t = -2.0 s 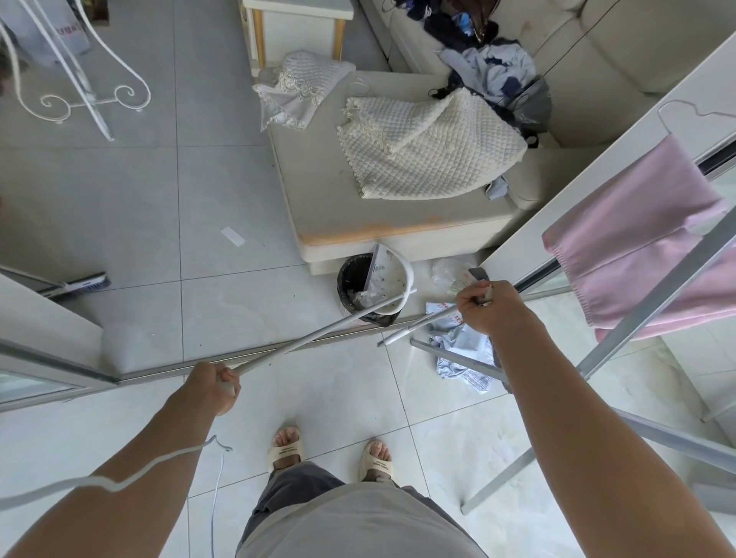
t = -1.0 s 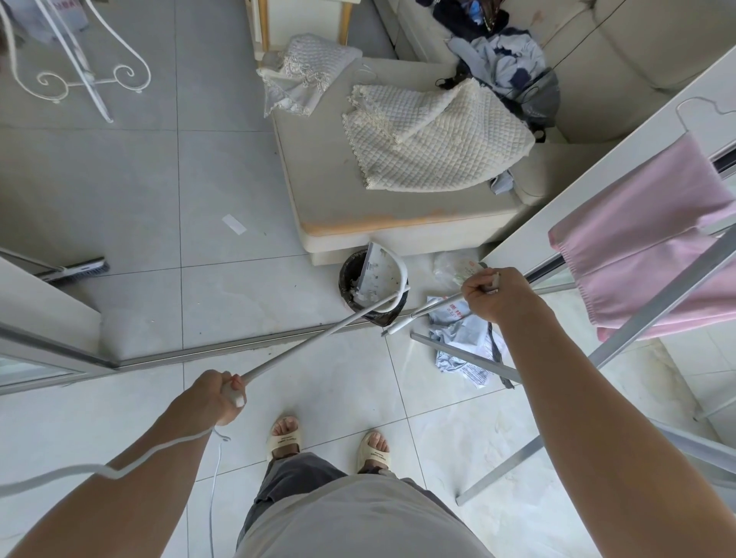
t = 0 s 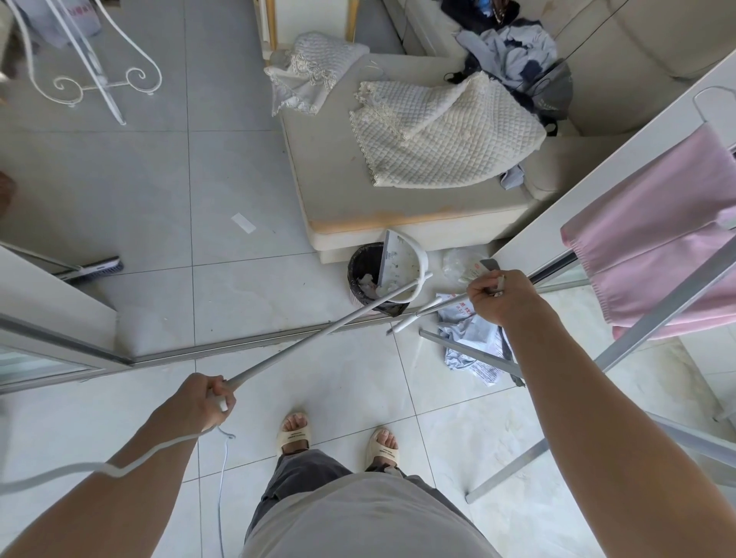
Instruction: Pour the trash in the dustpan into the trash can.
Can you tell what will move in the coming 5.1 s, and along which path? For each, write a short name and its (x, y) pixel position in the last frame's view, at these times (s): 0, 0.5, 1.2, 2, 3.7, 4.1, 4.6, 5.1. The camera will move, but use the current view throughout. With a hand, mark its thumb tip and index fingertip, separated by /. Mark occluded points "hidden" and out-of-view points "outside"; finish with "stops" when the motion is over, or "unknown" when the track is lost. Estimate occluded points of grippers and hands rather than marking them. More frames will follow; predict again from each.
white long-handled dustpan: (404, 267) (414, 245) (425, 247) (407, 268) (415, 273) (410, 268) (417, 266) (421, 263)
white broom with label tag: (431, 308) (430, 306) (437, 289) (450, 290) (458, 309) (457, 293) (459, 300) (453, 308)
left hand: (224, 387)/(218, 381) (238, 379)/(230, 377) (244, 383)/(236, 386) (242, 401)/(234, 397) (243, 397)/(238, 395) (244, 392)/(239, 389) (251, 388)/(245, 385) (252, 386)/(251, 382)
right hand: (485, 279)/(495, 270) (486, 277)/(496, 270) (492, 272)/(505, 264) (497, 277)/(504, 267) (505, 292)/(516, 281) (516, 286)/(533, 277) (513, 293)/(530, 278) (504, 294)/(517, 280)

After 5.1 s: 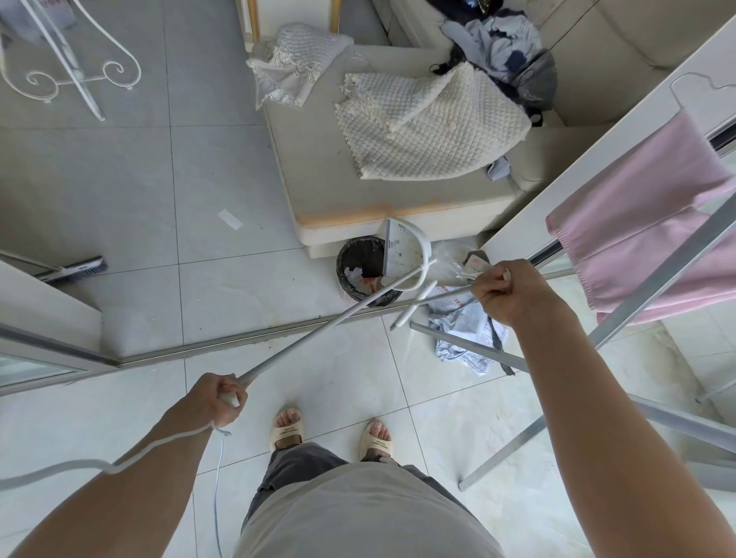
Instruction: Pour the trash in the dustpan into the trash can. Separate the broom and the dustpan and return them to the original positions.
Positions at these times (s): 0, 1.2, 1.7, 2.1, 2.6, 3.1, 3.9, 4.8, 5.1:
white long-handled dustpan: (406, 254) (417, 251) (474, 289) (440, 371) (262, 492) outside outside outside outside
white broom with label tag: (437, 297) (457, 331) (444, 367) (431, 401) (373, 444) (248, 503) (123, 525) (124, 489) (113, 524)
left hand: (239, 381)/(238, 378) (238, 385)/(233, 379) (215, 330)/(206, 344) (204, 399)/(206, 427) (63, 536)/outside outside outside outside outside
right hand: (486, 281)/(499, 267) (502, 306)/(517, 299) (480, 347)/(488, 341) (455, 371)/(459, 362) (376, 409)/(376, 404) (271, 469)/(263, 465) (138, 489)/(135, 499) (149, 497)/(129, 487) (122, 514)/(135, 515)

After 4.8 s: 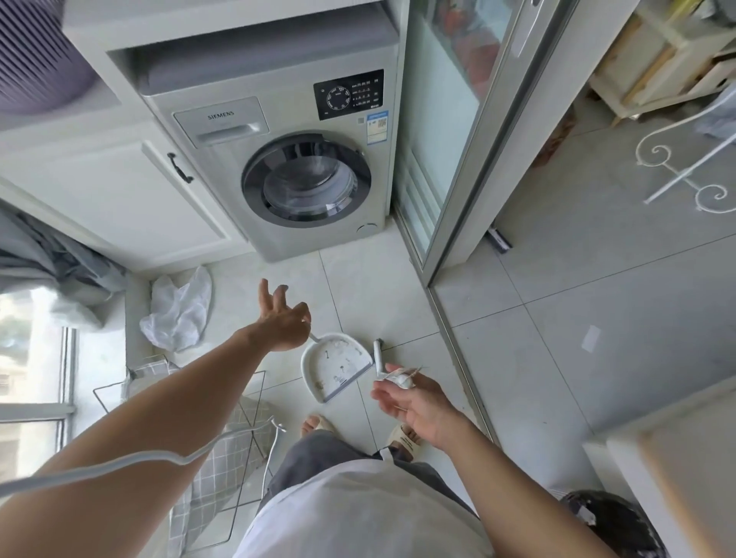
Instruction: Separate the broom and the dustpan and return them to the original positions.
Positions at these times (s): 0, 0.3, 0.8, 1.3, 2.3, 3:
white long-handled dustpan: (336, 366) (317, 367) (279, 372) (267, 377) (320, 349) (346, 337)
white broom with label tag: (385, 372) (364, 372) (311, 360) (236, 315) (294, 281) (305, 302)
left hand: (302, 317)/(309, 316) (295, 322)/(297, 315) (280, 331)/(273, 300) (291, 337)/(277, 302) (322, 320)/(313, 304) (327, 326)/(319, 316)
right hand: (382, 394)/(384, 372) (370, 376)/(369, 386) (317, 311)/(332, 329) (231, 256)/(265, 286) (260, 244)/(303, 249) (344, 314)/(323, 274)

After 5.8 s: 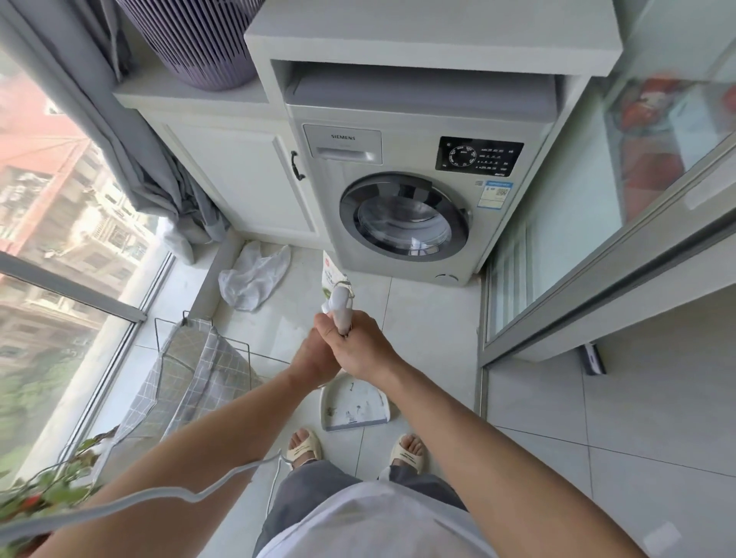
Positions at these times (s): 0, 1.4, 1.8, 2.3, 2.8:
white long-handled dustpan: (353, 400) (401, 275) (408, 262) (441, 267) (478, 262)
white broom with label tag: (340, 313) (447, 220) (473, 177) (512, 174) (538, 188)
left hand: (350, 335)/(348, 332) (476, 219)/(478, 215) (483, 219)/(486, 213) (501, 226)/(504, 221) (514, 220)/(518, 221)
right hand: (317, 314)/(327, 336) (473, 148)/(471, 165) (480, 141)/(479, 161) (492, 163)/(491, 174) (515, 178)/(518, 193)

